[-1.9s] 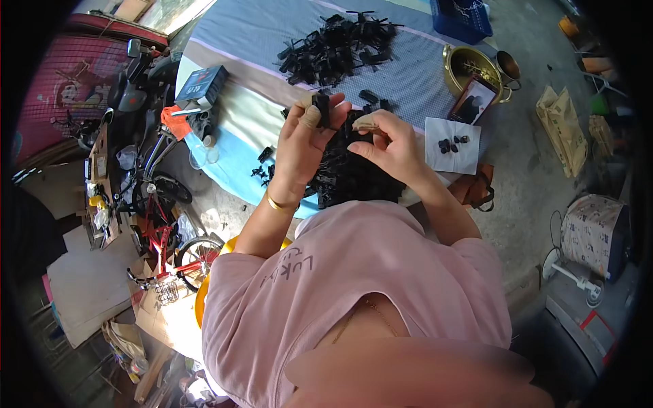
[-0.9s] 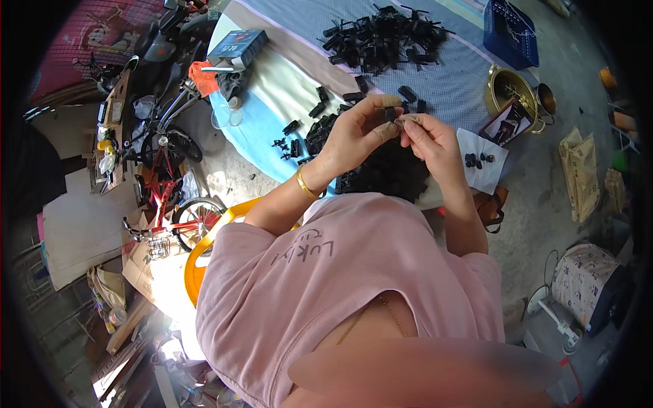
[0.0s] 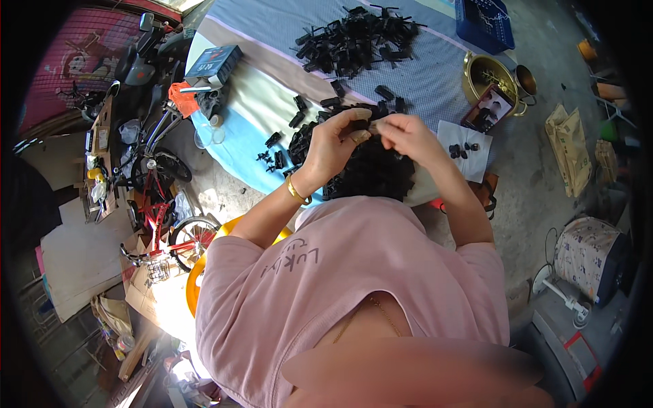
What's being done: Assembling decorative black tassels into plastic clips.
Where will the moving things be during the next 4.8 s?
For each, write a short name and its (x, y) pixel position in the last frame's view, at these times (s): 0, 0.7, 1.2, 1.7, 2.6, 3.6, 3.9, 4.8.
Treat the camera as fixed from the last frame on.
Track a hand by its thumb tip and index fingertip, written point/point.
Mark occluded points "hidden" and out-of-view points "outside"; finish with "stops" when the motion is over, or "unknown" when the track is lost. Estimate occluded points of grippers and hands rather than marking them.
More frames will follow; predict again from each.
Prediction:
small metal trimming tool with light blue tag: (380, 113) (397, 85) (405, 73) (397, 84) (372, 118) (382, 143) (392, 130) (377, 162)
black plastic clip: hidden (386, 54) (375, 80) (352, 136) (361, 115) (367, 138) (370, 136) (358, 132)
left hand: (363, 134)/(366, 115) (364, 155)/(371, 127) (359, 141)/(359, 119) (355, 129)/(372, 117) (368, 127)/(362, 103) (363, 128)/(373, 112) (377, 157)/(379, 119) (363, 138)/(366, 120)
right hand: (378, 126)/(376, 134) (396, 60)/(394, 52) (404, 78)/(407, 72) (366, 144)/(373, 130) (378, 116)/(371, 120) (375, 150)/(382, 141) (376, 135)/(382, 128) (372, 129)/(366, 132)

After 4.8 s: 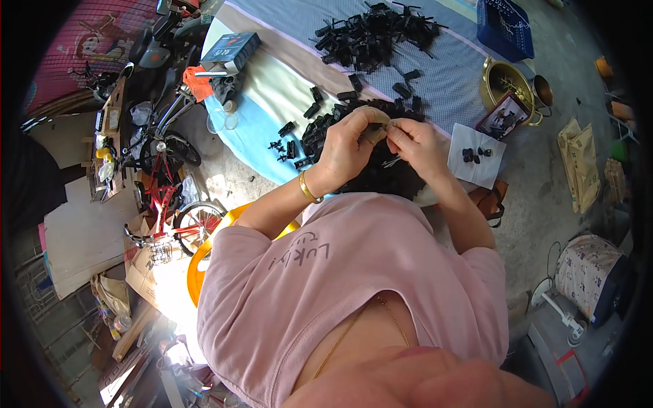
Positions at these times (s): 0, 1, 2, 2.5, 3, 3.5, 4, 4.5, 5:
small metal trimming tool with light blue tag: (392, 159) hidden (397, 114) (404, 163) (409, 133) (398, 126) (394, 130) (390, 134) (387, 138)
black plastic clip: (411, 74) (375, 90) (382, 108) (380, 119) (391, 137) (380, 121) (368, 133) hidden hidden
left hand: (380, 134)/(385, 115) (369, 115)/(375, 89) (391, 118)/(383, 99) (383, 123)/(382, 107) (382, 128)/(393, 111) (391, 135)/(389, 110) (379, 141)/(377, 127) (373, 155)/(375, 130) (358, 88)/(372, 74)
right hand: (389, 125)/(383, 128) (378, 110)/(378, 103) (399, 116)/(391, 118) (391, 123)/(383, 125) (396, 139)/(404, 130) (400, 127)/(388, 125) (384, 127)/(377, 132) (382, 49)/(392, 47) (378, 107)/(377, 98)

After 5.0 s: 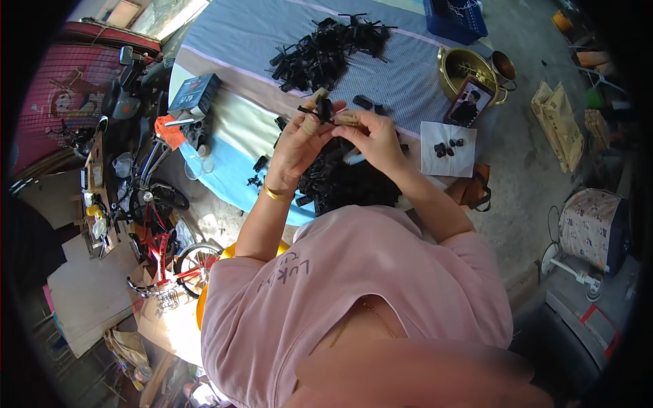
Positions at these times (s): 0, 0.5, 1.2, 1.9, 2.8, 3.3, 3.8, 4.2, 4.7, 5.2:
small metal trimming tool with light blue tag: (353, 156) (378, 168) (379, 160) (379, 151) (359, 177) (344, 117) (332, 74) (344, 119) (337, 132) (336, 136)
black plastic clip: (323, 109) (338, 128) (341, 147) (361, 167) (335, 153) hidden hidden hidden hidden hidden
black plastic clip: hidden hidden hidden hidden hidden (321, 82) (327, 75) (330, 120) (325, 132) (321, 136)
left hand: (315, 116)/(328, 97) (347, 140)/(337, 116) (350, 155)/(343, 134) (356, 172)/(360, 159) (342, 157)/(339, 144) (338, 170)/(333, 151) (315, 141)/(298, 109) (337, 154)/(328, 105) (334, 146)/(317, 118) (331, 143)/(323, 128)
right hand: (338, 129)/(337, 119) (367, 131)/(355, 131) (354, 145)/(350, 147) (366, 163)/(364, 151) (352, 149)/(348, 154) (324, 91)/(322, 77) (323, 83)/(328, 75) (329, 130)/(331, 125) (343, 131)/(338, 135) (340, 137)/(335, 142)

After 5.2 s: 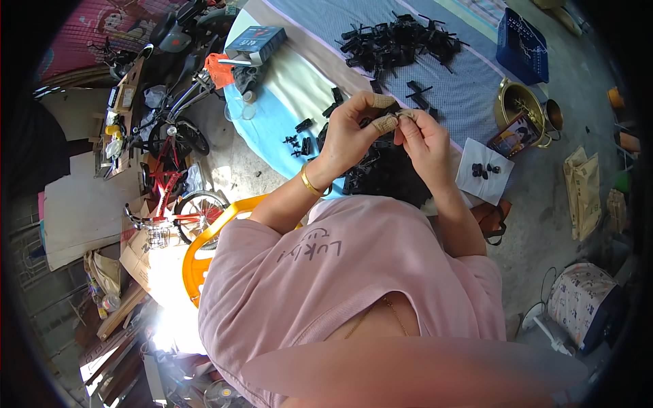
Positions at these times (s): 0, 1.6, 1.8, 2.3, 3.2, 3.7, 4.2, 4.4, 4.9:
small metal trimming tool with light blue tag: (399, 117) (398, 130) (396, 128) (407, 162) (505, 150) (510, 156) (416, 114) (418, 115) (411, 124)
black plastic clip: (386, 112) (387, 125) (386, 123) (387, 129) hidden hidden hidden hidden hidden
black plastic clip: hidden hidden hidden hidden hidden (380, 57) (403, 103) (401, 117) (400, 119)
left hand: (394, 122)/(389, 105) (393, 143)/(397, 115) (393, 139)/(394, 114) (389, 136)/(392, 119) (365, 98)/(364, 88) (382, 67)/(379, 55) (402, 109)/(404, 88) (403, 127)/(405, 102) (402, 130)/(400, 112)
right hand: (403, 119)/(396, 123) (401, 134)/(397, 130) (401, 130)/(395, 131) (404, 130)/(398, 130) (520, 278)/(528, 294) (499, 256)/(525, 260) (408, 118)/(413, 111) (407, 118)/(412, 113) (413, 125)/(406, 128)

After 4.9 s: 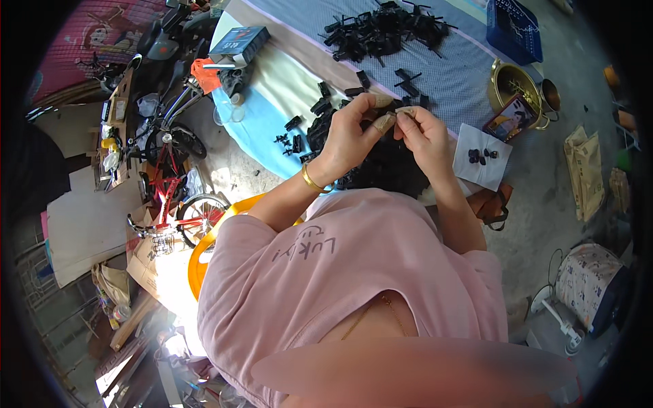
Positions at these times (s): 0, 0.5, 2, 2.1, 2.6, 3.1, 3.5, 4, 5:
small metal trimming tool with light blue tag: (398, 114) (398, 121) hidden (397, 151) (411, 79) (391, 109) (394, 135) (387, 112) hidden
black plastic clip: (404, 76) (404, 76) (404, 76) (404, 76) (402, 72) (361, 89) (372, 101) (374, 106) (400, 136)
black plastic clip: (386, 110) (384, 113) (373, 122) (371, 120) hidden hidden hidden hidden hidden
left hand: (389, 121)/(386, 103) (381, 117)/(380, 101) (382, 126)/(381, 110) (375, 125)/(376, 108) (372, 123)/(367, 95) (365, 102)/(370, 75) (381, 113)/(379, 89) (379, 117)/(381, 95) (389, 149)/(395, 126)
right hand: (400, 115)/(393, 119) (393, 128)/(393, 125) (388, 121)/(380, 124) (384, 115)/(379, 117) (413, 82)/(412, 78) (387, 114)/(385, 106) (386, 106)/(380, 107) (390, 115)/(386, 122) (408, 131)/(408, 121)

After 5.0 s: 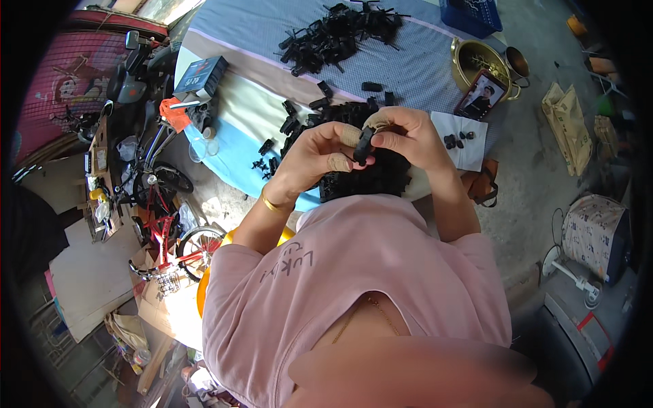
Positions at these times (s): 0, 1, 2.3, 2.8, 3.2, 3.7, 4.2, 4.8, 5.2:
small metal trimming tool with light blue tag: hidden (363, 150) hidden (390, 128) (382, 131) (372, 134) (370, 134) (377, 140) (378, 142)
black plastic clip: (363, 146) (331, 128) hidden hidden hidden hidden hidden hidden hidden
black plastic clip: hidden hidden (342, 58) (362, 104) (363, 142) (363, 130) (358, 132) (340, 128) (363, 147)
left hand: (354, 162)/(358, 136) (342, 131)/(337, 118) (318, 125)/(314, 110) (336, 111)/(347, 103) (355, 138)/(372, 134) (365, 140)/(362, 122) (363, 141)/(359, 125) (339, 125)/(343, 109) (363, 162)/(365, 129)
right hand: (371, 139)/(370, 128) (351, 126)/(352, 129) (348, 60)/(357, 57) (375, 95)/(369, 99) (368, 126)/(359, 124) (377, 133)/(371, 133) (372, 135)/(368, 140) (370, 149)/(374, 139) (366, 148)/(370, 137)

